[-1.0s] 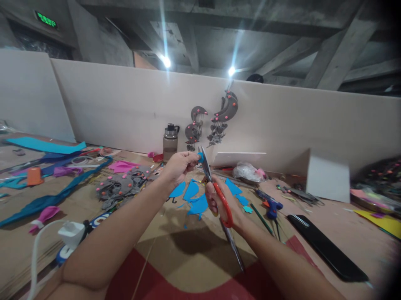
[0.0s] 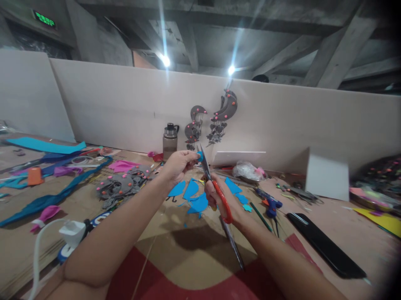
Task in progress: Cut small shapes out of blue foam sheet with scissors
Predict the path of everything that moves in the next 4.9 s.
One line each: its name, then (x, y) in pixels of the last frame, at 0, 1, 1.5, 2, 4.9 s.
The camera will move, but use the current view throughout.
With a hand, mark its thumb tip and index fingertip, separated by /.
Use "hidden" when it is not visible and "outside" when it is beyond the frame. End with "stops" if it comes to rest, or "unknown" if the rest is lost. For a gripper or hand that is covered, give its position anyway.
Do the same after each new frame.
left hand: (201, 156)/(196, 160) (206, 157)/(199, 162) (209, 158)/(205, 163) (208, 157)/(204, 162) (207, 158)/(202, 160)

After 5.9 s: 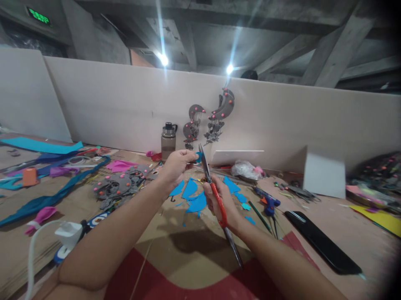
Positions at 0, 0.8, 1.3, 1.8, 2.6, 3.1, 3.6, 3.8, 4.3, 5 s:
scissors with red and yellow handles: (217, 173) (229, 165) (235, 167) (212, 172) (209, 174) (209, 174) (233, 166) (236, 166) (220, 168) (215, 170)
small rounded blue foam piece: (199, 156) (211, 163) (216, 166) (198, 157) (197, 159) (198, 159) (213, 167) (217, 168) (209, 176) (209, 176)
left hand: (200, 156)/(195, 159) (212, 163)/(210, 166) (217, 167)/(215, 168) (199, 156)/(193, 158) (198, 159)/(193, 161) (199, 159)/(192, 161) (216, 167)/(212, 168) (218, 170)/(215, 171) (212, 169)/(209, 173) (210, 183)/(209, 182)

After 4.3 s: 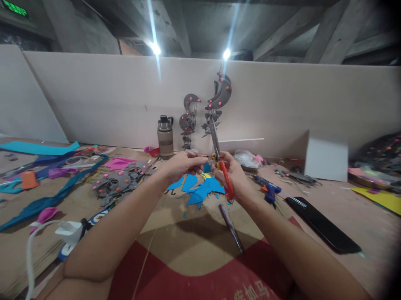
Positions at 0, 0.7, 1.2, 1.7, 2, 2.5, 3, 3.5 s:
scissors with red and yellow handles: (218, 158) (212, 161) (211, 164) (210, 167) (209, 167) (209, 168) (209, 168) hidden
small rounded blue foam piece: (206, 167) (207, 168) (201, 150) stops
left hand: (209, 160)/(207, 165) (208, 174)/(207, 173) (202, 150)/(199, 149) stops
right hand: (210, 170)/(214, 156) (207, 174)/(210, 158) (204, 170)/(203, 161) (201, 174)/(200, 165) stops

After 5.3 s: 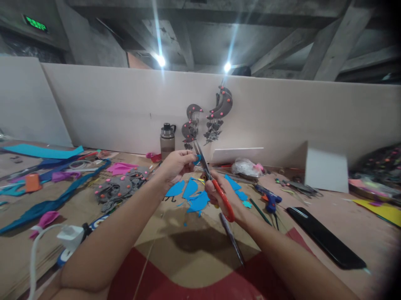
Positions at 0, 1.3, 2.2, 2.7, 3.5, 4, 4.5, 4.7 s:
small rounded blue foam piece: (198, 157) (193, 150) (226, 176) hidden hidden hidden hidden hidden
curved blue foam offcut: (190, 188) (190, 188) (190, 188) (190, 188) (190, 188) (192, 186) (193, 179) (193, 184)
left hand: (199, 159)/(196, 160) (195, 151)/(192, 149) (217, 177)/(216, 182) (193, 157)/(192, 161) (184, 163)/(182, 164) (194, 192)/(190, 187) (195, 182)/(188, 182) (196, 182)/(188, 187)

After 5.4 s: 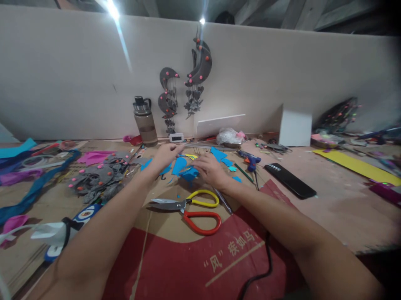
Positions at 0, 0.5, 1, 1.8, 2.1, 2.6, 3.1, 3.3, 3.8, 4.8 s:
small rounded blue foam piece: hidden hidden hidden hidden hidden hidden (205, 136) (191, 134) (189, 129) (185, 135)
curved blue foam offcut: (180, 165) (195, 153) (189, 149) (190, 146) (190, 147) (190, 145) (181, 135) (177, 132) (172, 128) (179, 127)
left hand: (185, 145)/(183, 153) (199, 155)/(195, 159) (191, 151)/(187, 153) (192, 147)/(187, 146) (193, 148)/(187, 148) (192, 148)/(184, 148) (183, 136)/(176, 141) (177, 131)/(174, 136) (172, 127)/(171, 131) (182, 131)/(182, 139)
right hand: (195, 167)/(191, 167) (207, 147)/(204, 150) (228, 161)/(227, 160) (230, 160)/(227, 159) (231, 158)/(227, 159) (233, 157)/(230, 156) (206, 136)/(208, 138) (191, 132)/(194, 134) (188, 126)/(191, 129) (187, 133)/(184, 133)

